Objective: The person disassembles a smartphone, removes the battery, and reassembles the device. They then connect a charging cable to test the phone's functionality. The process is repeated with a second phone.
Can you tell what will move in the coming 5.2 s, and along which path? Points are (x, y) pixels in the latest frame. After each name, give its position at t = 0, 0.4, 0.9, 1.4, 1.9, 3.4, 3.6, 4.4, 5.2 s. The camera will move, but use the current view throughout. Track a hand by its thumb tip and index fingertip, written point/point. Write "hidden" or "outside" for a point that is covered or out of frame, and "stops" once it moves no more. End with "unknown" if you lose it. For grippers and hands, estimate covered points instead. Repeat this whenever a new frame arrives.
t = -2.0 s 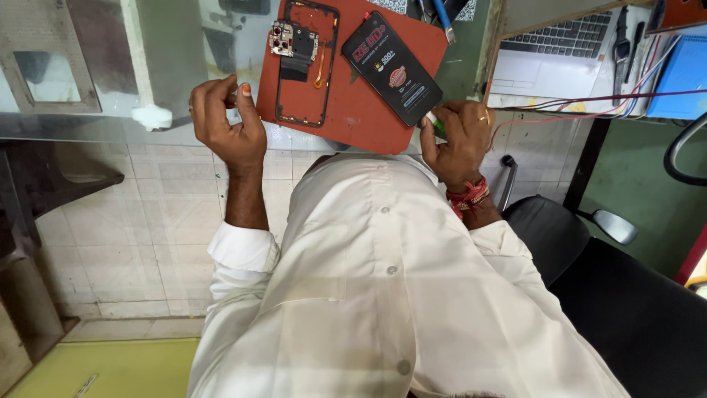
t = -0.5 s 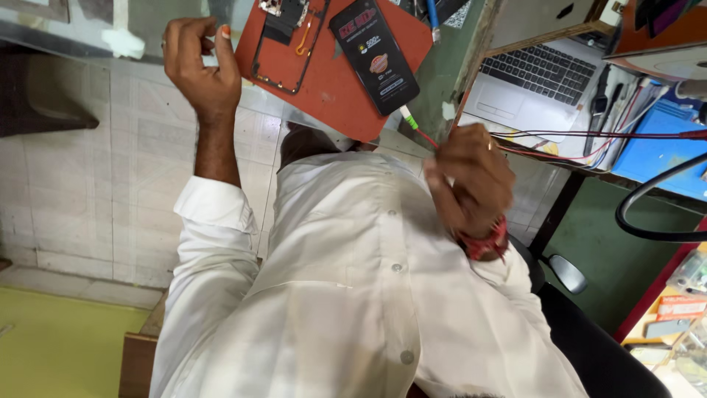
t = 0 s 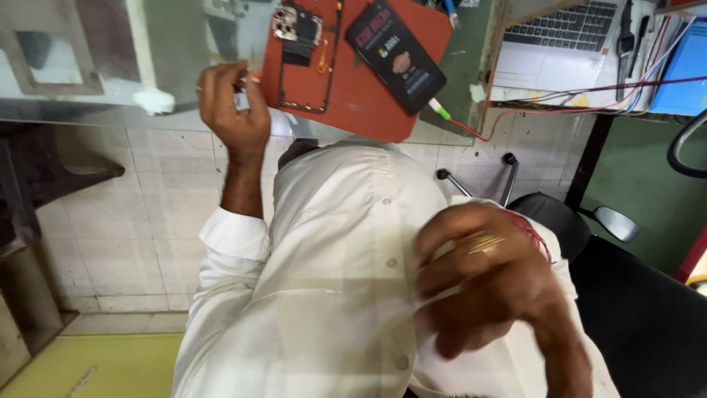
red charging cable with green and white plug: (443, 113) (443, 113) (452, 100) (439, 106) (436, 101) (513, 90) stops
left hand: (247, 74)/(245, 64) (273, 71)/(270, 67) (259, 53)/(253, 48) (251, 40)/(239, 34) (240, 60)/(234, 55) (383, 113)/(382, 101) (371, 85)/(377, 80) (419, 126)/(417, 126) (320, 88)/(312, 100)
right hand: (479, 341)/outside (456, 94)/(470, 85) (437, 98)/(447, 89) (426, 97)/(437, 91) (422, 96)/(431, 87) (500, 187)/(511, 185) (486, 216)/(500, 218) (472, 211)/(506, 215) (499, 200)/(529, 201)

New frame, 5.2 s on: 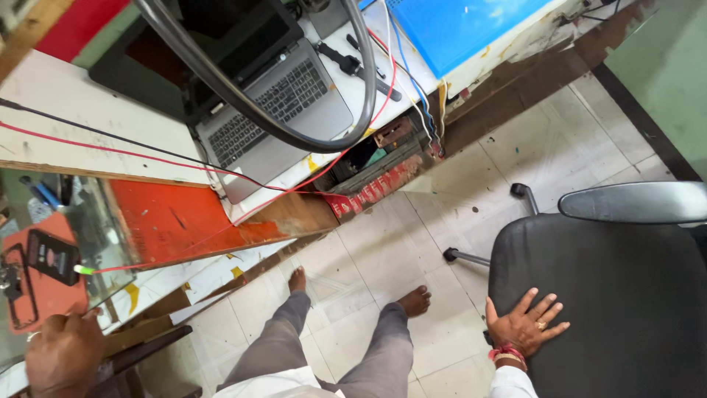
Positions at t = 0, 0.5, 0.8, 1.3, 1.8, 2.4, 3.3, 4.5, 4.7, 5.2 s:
opened smartphone: (53, 256) (53, 256) (53, 256) (53, 256) (53, 256) (85, 252) (67, 287) (75, 282) (53, 282) (48, 290)
red charging cable with green and white plug: (87, 271) (87, 271) (87, 271) (87, 271) (87, 271) (45, 312) outside (47, 348) (49, 351) (27, 357)
left hand: (94, 312)/(84, 329) (98, 334)/(90, 349) (102, 349)/(93, 365) (80, 376)/(71, 394) (76, 316)/(64, 324) (86, 367)/(77, 362) (55, 317)/(76, 264) outside/(35, 268) outside/(3, 273) outside/(20, 271)
right hand: (486, 290)/(539, 277) (494, 264)/(548, 245) (491, 262)/(550, 238) (416, 276)/(461, 241) (231, 351)/(242, 343) (93, 297)/(69, 254) (32, 331)/(9, 332) (93, 318)/(86, 313) (97, 322)/(94, 318) (37, 362)/(25, 317)

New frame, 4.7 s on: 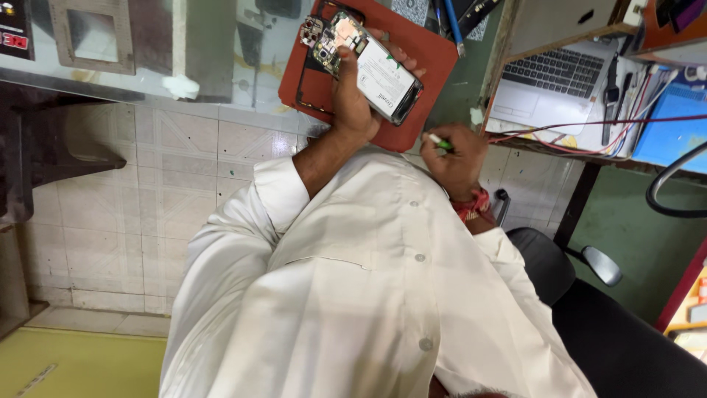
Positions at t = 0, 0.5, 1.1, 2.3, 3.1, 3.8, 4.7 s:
opened smartphone: (369, 67) (387, 78) (357, 61) (383, 92) (372, 87) stops
white phone battery: (383, 80) (407, 80) (434, 82) (420, 70) stops
red charging cable with green and white plug: (443, 145) (488, 149) hidden hidden hidden hidden hidden
clear plastic film: hidden hidden (370, 72) (388, 106) (376, 98) stops
left hand: (337, 52)/(380, 33) (387, 58)/(408, 51) (324, 35)/(383, 27) (350, 73)/(400, 64) (336, 91)/(386, 55) (332, 92)/(386, 56) (339, 113)/(385, 58)
right hand: (422, 137)/(430, 134) (401, 142)/(418, 101) (437, 93)/(440, 79) (404, 81)/(411, 84) (386, 104)/(388, 94) (388, 101)/(394, 99) (391, 105)/(400, 95)

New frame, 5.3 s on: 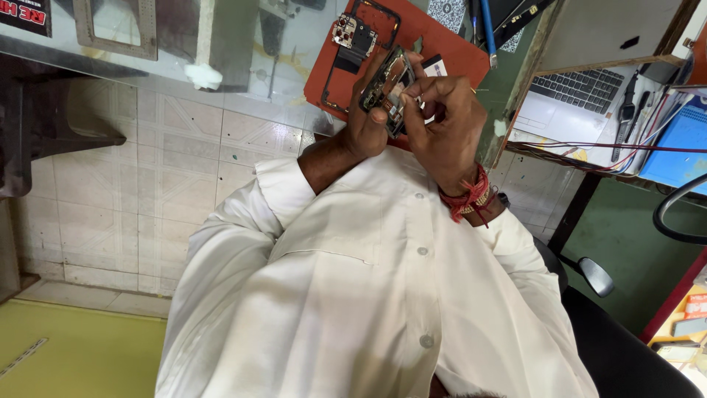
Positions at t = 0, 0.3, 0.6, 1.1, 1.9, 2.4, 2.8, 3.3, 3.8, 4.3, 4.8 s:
opened smartphone: (390, 91) (389, 86) (387, 84) (397, 86) (398, 82) (402, 86) (406, 88) (401, 100) (399, 102) (403, 91) (407, 88)
clear plastic film: (399, 96) (397, 93) (396, 92) (402, 93) (411, 94) (412, 99) (411, 106) (410, 114) (407, 122) (424, 119) (422, 121)
left hand: (379, 112)/(414, 57) (370, 97)/(411, 53) (364, 96)/(412, 53) (402, 83)/(423, 60) (394, 82)/(423, 54) (408, 95)/(424, 55) (416, 108)/(425, 62) (403, 103)/(425, 78) (401, 102)/(420, 83) (407, 71)/(430, 58) (408, 53)/(438, 69)
right hand: (404, 95)/(430, 96) (402, 95)/(426, 99) (406, 102)/(402, 86) (406, 93)/(412, 93) (421, 89)/(427, 100) (420, 94)/(427, 91) (415, 95)/(422, 97) (418, 106)/(428, 115) (413, 124)/(426, 127) (435, 133)/(444, 140) (418, 127)/(419, 103)

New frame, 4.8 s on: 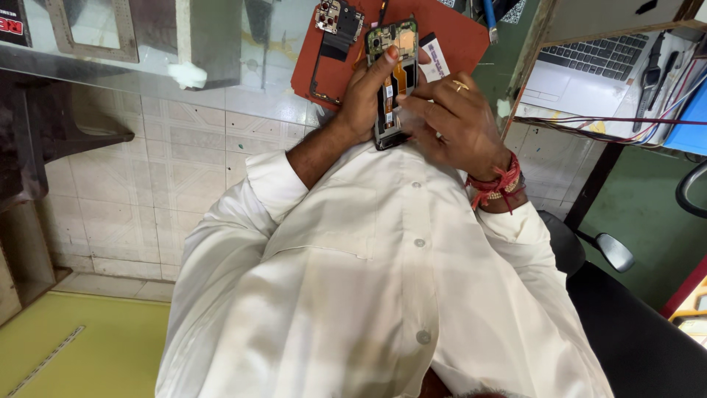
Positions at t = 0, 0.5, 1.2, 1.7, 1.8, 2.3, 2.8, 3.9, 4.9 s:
opened smartphone: (392, 84) (393, 89) (399, 96) (385, 82) (379, 80) (366, 77) (362, 68) (406, 76) (410, 79)
clear plastic film: (409, 117) (406, 125) (424, 147) (458, 141) (474, 118) (500, 79) hidden hidden hidden
left hand: (387, 48)/(423, 59) (390, 52)/(420, 67) (413, 78)/(429, 81) (390, 57)/(418, 59) (382, 54)/(411, 54) (362, 50)/(395, 45) (335, 40)/(391, 35) (365, 15)/(445, 44) (365, 20)/(439, 42)
right hand: (407, 123)/(403, 99) (411, 118)/(400, 122) (429, 147)/(431, 154) (474, 129)/(468, 134) (488, 105)/(485, 109) (497, 73)/(514, 75) (499, 162)/(507, 156) (380, 158)/(397, 113) (377, 150)/(400, 99)

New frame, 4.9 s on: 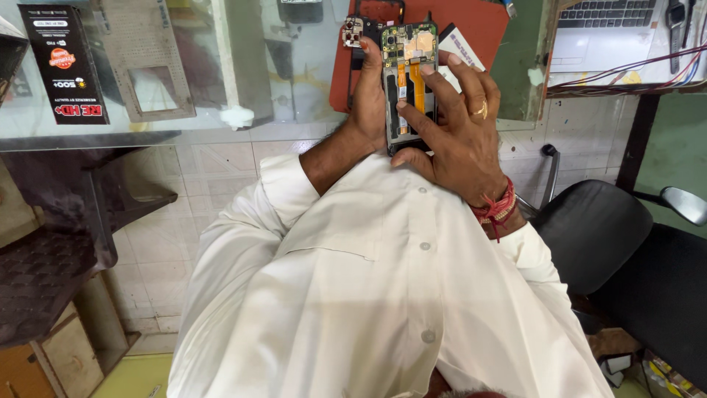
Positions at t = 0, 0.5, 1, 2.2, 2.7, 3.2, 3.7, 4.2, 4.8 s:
opened smartphone: (411, 86) (415, 99) (415, 101) (413, 99) (407, 99) (422, 96) (418, 103) (353, 124) (246, 141)
white phone battery: (461, 51) (461, 51) (461, 51) (461, 51) (461, 51) (461, 51) (461, 51) (461, 51) (351, 82)
left hand: (357, 39)/(435, 45) (363, 52)/(437, 54) (364, 58)/(437, 60) (365, 53)/(443, 71) (368, 61)/(423, 59) (385, 61)/(443, 64) (360, 74)/(444, 72) (296, 130)/(361, 82) (190, 164)/(247, 95)
right hand: (386, 163)/(402, 109) (390, 163)/(404, 90) (396, 161)/(406, 86) (400, 172)/(407, 115) (404, 156)/(415, 98) (429, 157)/(434, 99) (602, 113)/(595, 110) (521, 138)/(515, 143) (337, 116)/(356, 74)

